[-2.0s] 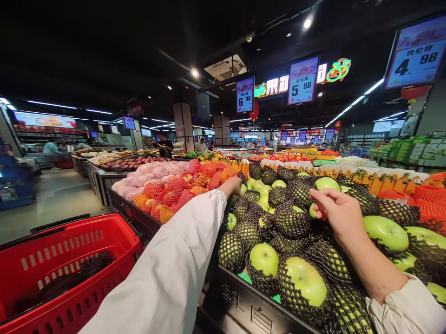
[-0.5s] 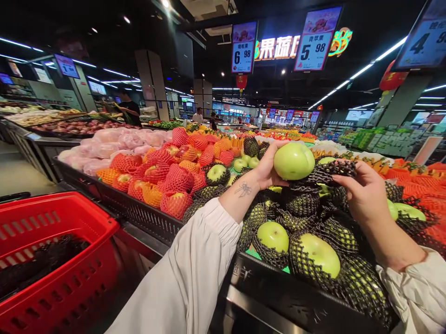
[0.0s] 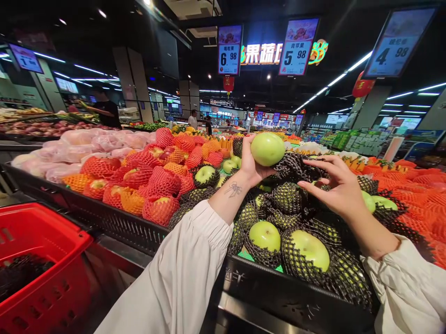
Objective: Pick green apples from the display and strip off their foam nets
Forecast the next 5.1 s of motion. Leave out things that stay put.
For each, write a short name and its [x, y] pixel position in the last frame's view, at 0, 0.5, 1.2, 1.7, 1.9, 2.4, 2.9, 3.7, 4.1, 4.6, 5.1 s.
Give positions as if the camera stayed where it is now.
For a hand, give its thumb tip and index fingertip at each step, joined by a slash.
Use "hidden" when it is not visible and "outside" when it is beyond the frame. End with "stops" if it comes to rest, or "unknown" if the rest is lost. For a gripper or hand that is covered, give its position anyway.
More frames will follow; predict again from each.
green apple: [268, 148] [265, 141] [295, 182] [297, 181] [297, 182] [299, 168] [313, 174] [313, 170] [303, 165] [303, 168] [303, 168]
black foam net: [296, 170] [296, 188] [321, 203] [329, 199] [323, 198] [305, 169] [315, 175] [316, 170] [298, 168] [303, 168] [303, 168]
left hand: [255, 129]/[277, 141] [253, 125]/[279, 136] [314, 165]/[316, 170] [306, 187]/[309, 183] [304, 183]/[308, 189] [292, 148]/[298, 161] [309, 162]/[289, 167] [300, 150]/[299, 154] [298, 156]/[296, 156] [220, 171]/[229, 153] [227, 174]/[233, 166]
right hand: [302, 180]/[303, 164] [303, 185]/[308, 184] [316, 177]/[332, 178] [327, 163]/[327, 167] [323, 165]/[328, 165] [309, 184]/[315, 154] [310, 181]/[321, 162] [319, 187]/[326, 150] [303, 184]/[321, 149] [309, 172]/[328, 149] [313, 171]/[325, 150]

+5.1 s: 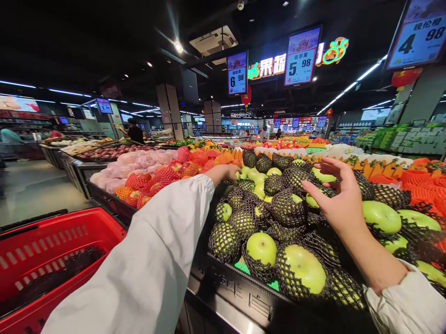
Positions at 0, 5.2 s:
right hand: [305, 182]/[319, 160] [320, 181]/[327, 174]

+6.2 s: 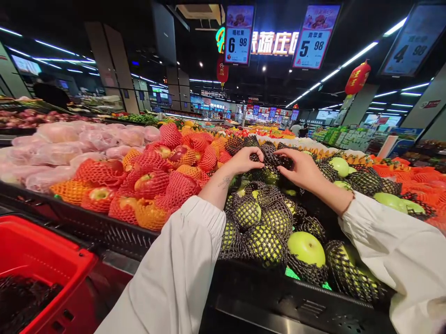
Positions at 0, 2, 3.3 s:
black foam net: [268, 160] [303, 146] [297, 166]
left hand: [264, 166]/[260, 161] [227, 156]/[220, 138] [240, 199]/[243, 189]
right hand: [277, 167]/[272, 154] [290, 158]/[299, 149] [264, 164]/[264, 148]

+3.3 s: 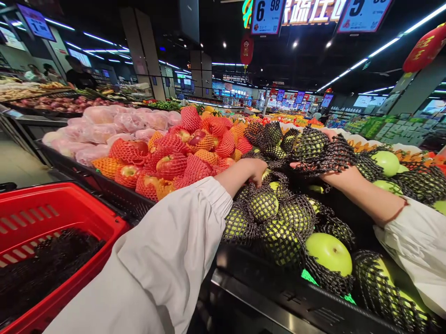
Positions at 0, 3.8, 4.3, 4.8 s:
black foam net: [331, 158] [346, 162] [342, 167] [332, 172]
plastic-wrapped green apple: [266, 174] [295, 154] [285, 140] hidden
left hand: [256, 189]/[260, 180] [300, 160]/[305, 141] [289, 152]/[288, 130] unknown
right hand: [289, 153]/[290, 135] [311, 145]/[314, 134] [300, 149]/[308, 151] [292, 160]/[292, 137]

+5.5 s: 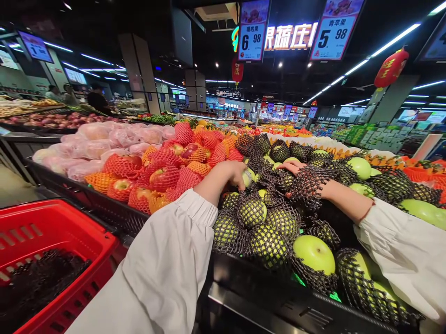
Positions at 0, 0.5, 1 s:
black foam net: [307, 186] [316, 184] [329, 181]
green apple in black net: [287, 174] [296, 164] [309, 149]
left hand: [239, 192]/[245, 177] [247, 195]/[243, 183] [257, 159]/[262, 150]

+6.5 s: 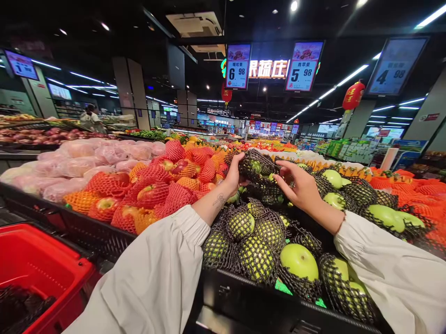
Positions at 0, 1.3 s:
black foam net: [259, 170] [266, 192]
green apple: [255, 167] [266, 192]
right hand: [277, 179]/[274, 165] [264, 204]/[261, 180]

